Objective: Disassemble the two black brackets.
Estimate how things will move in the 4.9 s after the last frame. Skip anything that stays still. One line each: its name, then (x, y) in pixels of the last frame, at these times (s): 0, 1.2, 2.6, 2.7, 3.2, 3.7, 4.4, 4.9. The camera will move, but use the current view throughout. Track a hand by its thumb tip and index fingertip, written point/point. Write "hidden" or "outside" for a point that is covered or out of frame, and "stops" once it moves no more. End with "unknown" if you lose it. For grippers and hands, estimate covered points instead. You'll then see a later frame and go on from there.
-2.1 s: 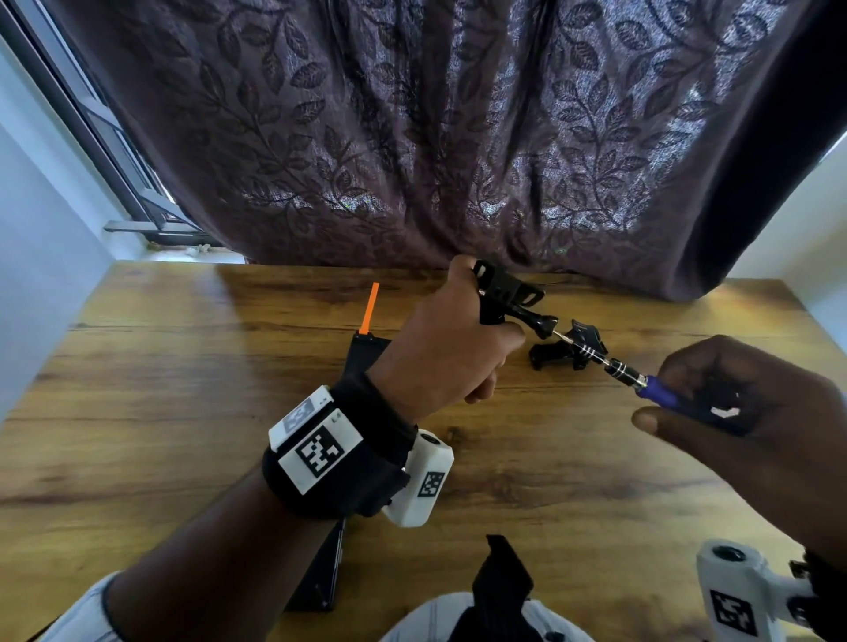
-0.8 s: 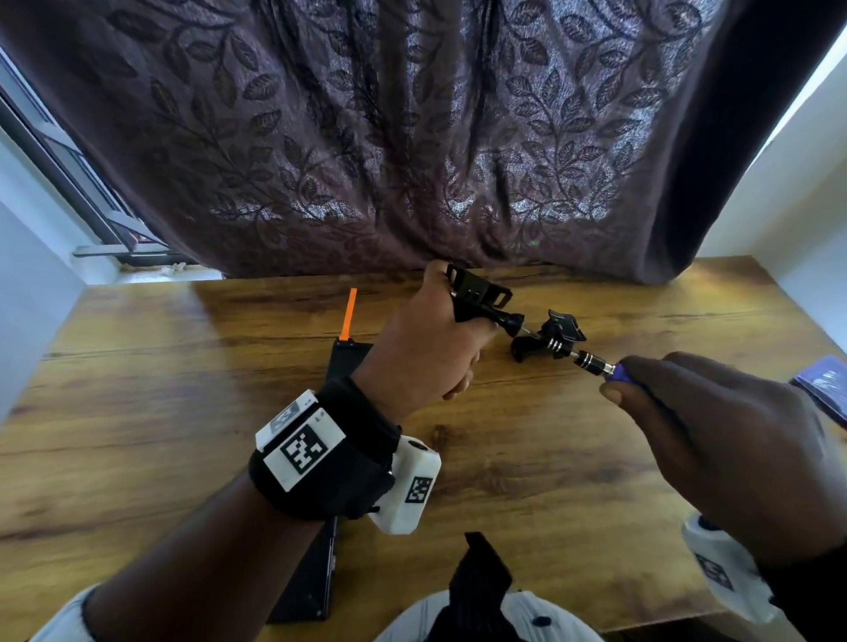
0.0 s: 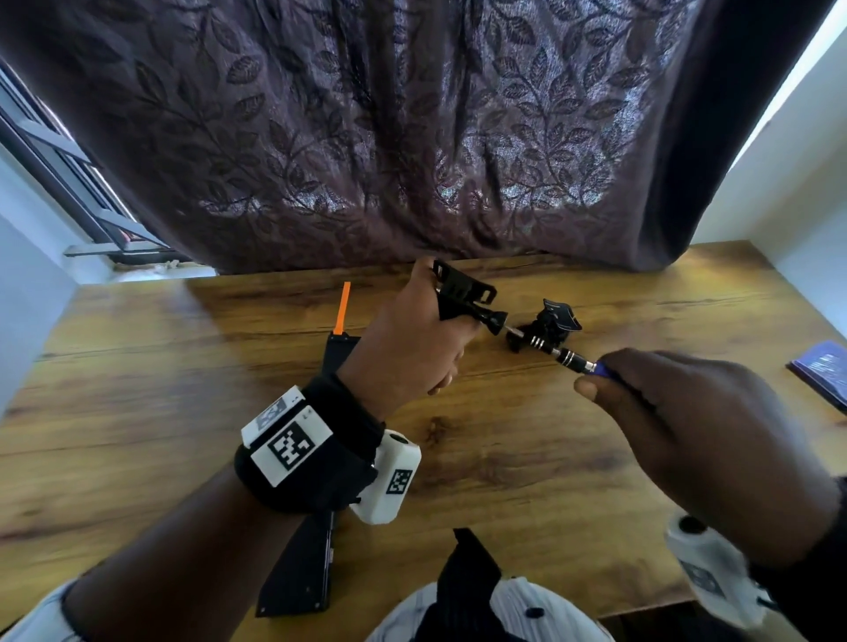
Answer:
black mounting bracket: (462, 293) (464, 357) (423, 363) stops
black mounting bracket: (547, 326) (547, 326) (547, 326) (547, 326) (549, 323) (539, 325) (580, 327) (572, 331)
blue-handled screwdriver: (598, 369) (636, 402) (607, 388) (618, 383) (684, 384) (719, 368) (650, 314) (645, 321)
metal screwdriver bit: (513, 331) (556, 365) (547, 368) (559, 361) (634, 351) (674, 321) (627, 247) (639, 236)
left hand: (476, 311)/(464, 290) (483, 371)/(477, 341) (431, 377)/(410, 373) (437, 385)/(413, 381) (541, 353)/(519, 305) (551, 351)/(532, 352) (615, 355)/(596, 360) (557, 282)/(642, 307)
right hand: (580, 376)/(604, 405) (620, 413)/(670, 448) (602, 401)/(638, 416) (613, 392)/(636, 416) (694, 403)/(694, 407) (703, 385)/(712, 389) (626, 324)/(610, 305) (614, 329)/(597, 309)

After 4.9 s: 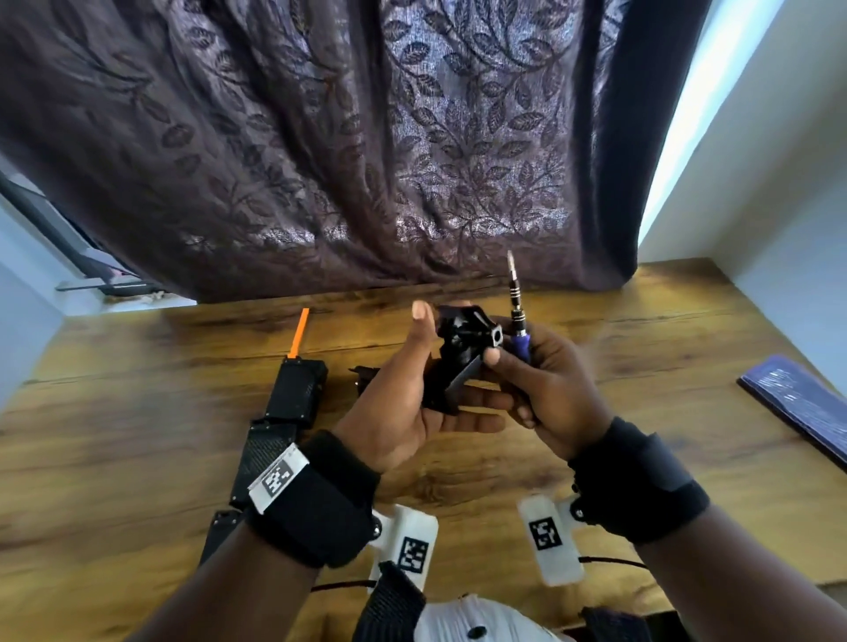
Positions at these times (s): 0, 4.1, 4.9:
black mounting bracket: (461, 351) hidden (399, 314)
blue-handled screwdriver: (521, 340) hidden (537, 364)
metal screwdriver bit: (511, 263) hidden (447, 337)

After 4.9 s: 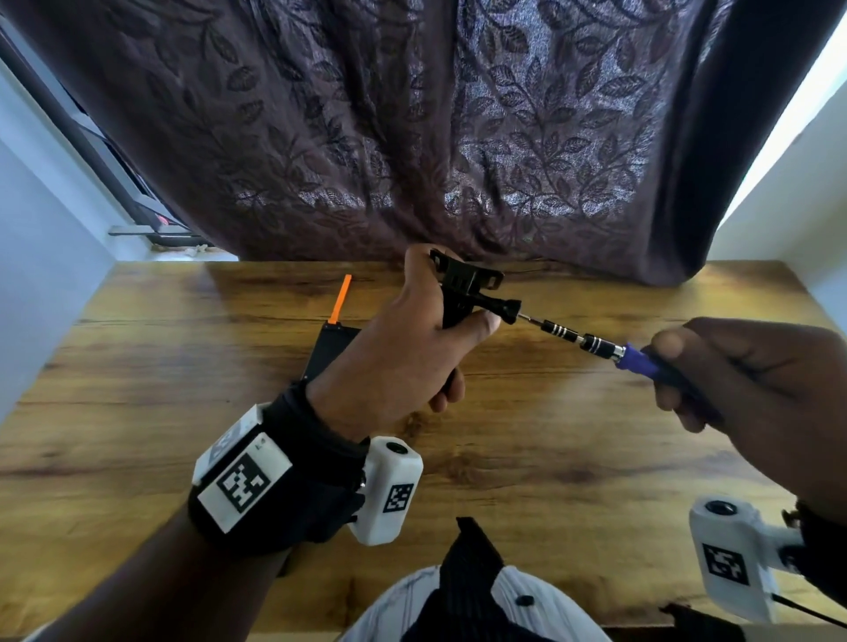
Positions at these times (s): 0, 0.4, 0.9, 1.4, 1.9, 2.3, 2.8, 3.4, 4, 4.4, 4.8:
black mounting bracket: (467, 289) (473, 296) (471, 303) (483, 307) (521, 314) (573, 311) (607, 315) (597, 325) (608, 334) (598, 342) (603, 347)
blue-handled screwdriver: (633, 359) (643, 366) (636, 375) (651, 376) (715, 385) (794, 387) (811, 368) (801, 385) (822, 401) (797, 412) (812, 433)
metal screwdriver bit: (528, 319) (534, 325) (531, 332) (542, 335) (577, 343) (626, 341) (647, 339) (631, 350) (645, 361) (633, 373) (637, 387)
left hand: (494, 311)/(464, 283) (499, 320)/(467, 292) (497, 323)/(463, 296) (506, 327)/(476, 300) (534, 331)/(505, 306) (577, 331)/(548, 304) (603, 333)/(576, 305) (591, 342)/(572, 312) (584, 348)/(584, 313) (573, 360)/(575, 319) (568, 366)/(583, 321)
right hand: (660, 340)/(659, 381) (669, 350)/(656, 383) (634, 384)/(651, 387) (641, 384)/(648, 375) (692, 390)/(693, 389) (745, 396)/(725, 399) (765, 363)/(742, 366) (708, 396)/(732, 408) (723, 403)/(754, 440) (708, 414)/(740, 454) (707, 433)/(758, 476)

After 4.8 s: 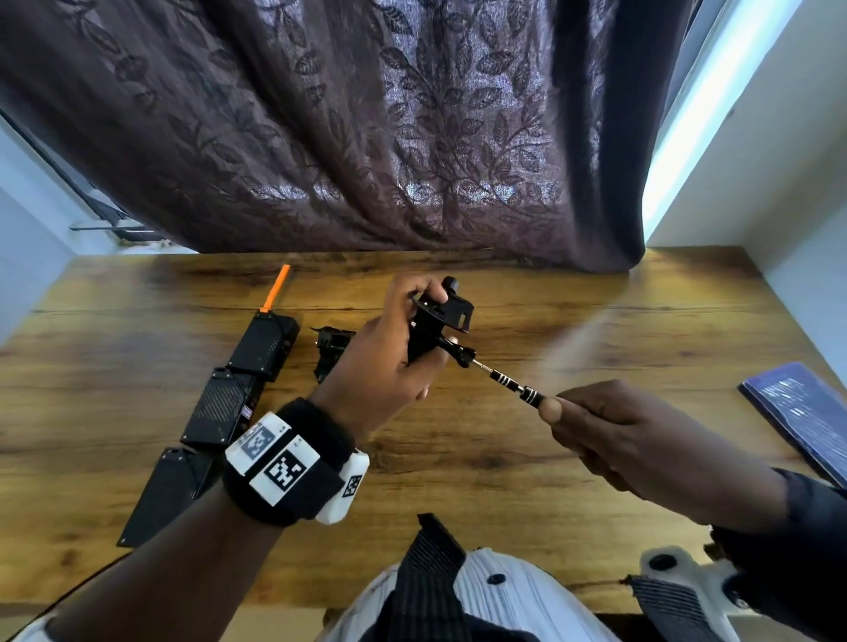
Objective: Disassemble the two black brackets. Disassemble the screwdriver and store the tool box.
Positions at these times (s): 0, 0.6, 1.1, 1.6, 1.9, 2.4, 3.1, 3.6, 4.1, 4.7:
black mounting bracket: (438, 324) (368, 363) (316, 421) (323, 411) (319, 412) (314, 408) (311, 406) stops
blue-handled screwdriver: (536, 398) (528, 393) (483, 410) (473, 399) (477, 395) (470, 391) (414, 411) (412, 380) stops
tool box with clear lid: (801, 414) (801, 414) (801, 414) (801, 414) (801, 414) (801, 414) (801, 414) (801, 414) outside (765, 400)
metal screwdriver bit: (482, 365) (469, 364) (434, 389) (416, 361) (426, 358) (435, 365) (405, 357) hidden hidden hidden
left hand: (437, 347)/(439, 300) (385, 374)/(372, 349) (316, 422)/(312, 412) (323, 428)/(301, 425) (329, 437)/(297, 430) (316, 416)/(298, 394) (342, 365)/(341, 343) (537, 373)/(539, 324) (678, 414)/(682, 370) (556, 416)/(559, 372)
right hand: (537, 410)/(590, 454) (534, 406)/(565, 443) (487, 423)/(510, 447) (469, 423)/(466, 424) (487, 409)/(471, 419) (468, 405)/(472, 405) (404, 410)/(429, 414) (597, 431)/(618, 451) (801, 457)/outside (656, 466)/(681, 399)

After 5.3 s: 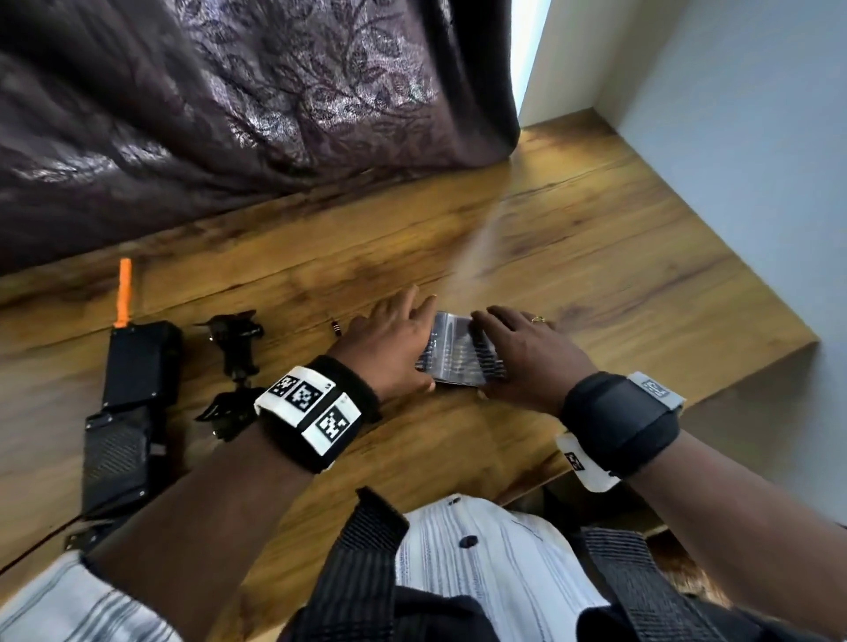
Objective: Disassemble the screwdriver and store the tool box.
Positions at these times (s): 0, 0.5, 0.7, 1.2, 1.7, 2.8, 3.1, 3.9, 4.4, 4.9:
tool box with clear lid: (462, 351) (480, 356) (481, 357) (476, 357) (488, 358) (494, 354) (519, 351) (547, 346) (558, 345) (527, 355)
small blue bit holder: hidden hidden hidden hidden (555, 365) (555, 365) (555, 365) (604, 351) (563, 305) (394, 340)
left hand: (432, 385)/(432, 292) (454, 387)/(465, 310) (465, 395)/(463, 316) (461, 397)/(461, 331) (461, 333)/(464, 292) (435, 389)/(455, 308) (471, 395)/(481, 309) (499, 397)/(505, 300) (524, 372)/(506, 281) (325, 342)/(308, 311)
right hand: (482, 392)/(477, 311) (492, 389)/(493, 321) (480, 391)/(486, 322) (473, 384)/(482, 333) (496, 317)/(495, 313) (566, 345)/(552, 343) (588, 365)/(576, 354) (602, 342)/(606, 351) (558, 296)/(564, 301) (410, 316)/(412, 322)

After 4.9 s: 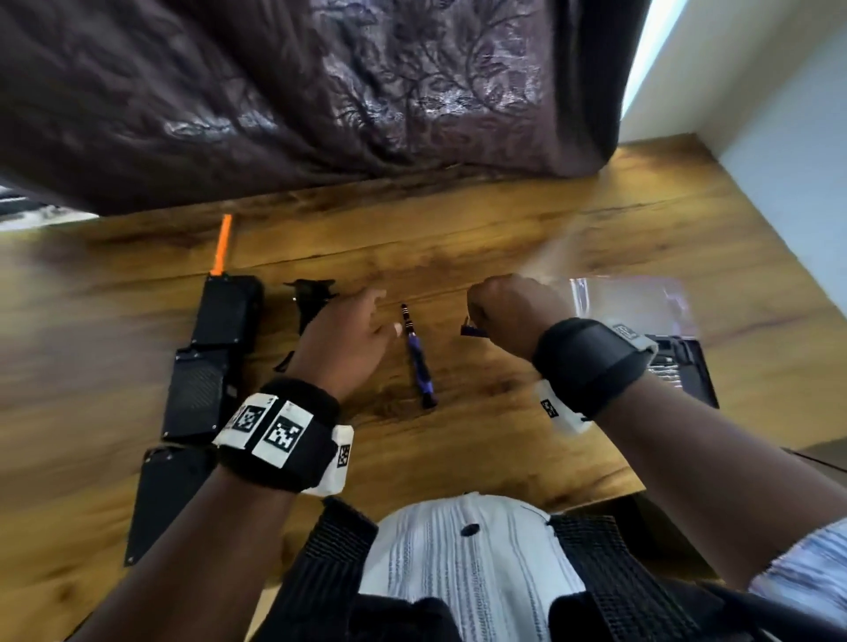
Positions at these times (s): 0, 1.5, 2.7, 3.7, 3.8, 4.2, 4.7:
blue-handled screwdriver: (417, 355) (493, 296) hidden (407, 366) stops
small blue bit holder: (472, 328) (484, 334) (484, 334) (513, 297) (516, 284) (517, 278) (528, 272)
metal screwdriver bit: hidden (515, 243) (539, 327) (547, 275) (548, 259) (536, 266) (543, 264)
left hand: (400, 320)/(386, 289) (506, 256)/(509, 284) (420, 331)/(405, 288) (504, 303)/(506, 295) (504, 291)/(510, 278) (502, 284)/(512, 264) (514, 278)/(520, 264)
right hand: (482, 310)/(483, 316) (537, 238)/(524, 234) (555, 314)/(555, 322) (564, 257)/(568, 270) (569, 237)/(569, 252) (546, 247)/(551, 256) (543, 243)/(546, 256)

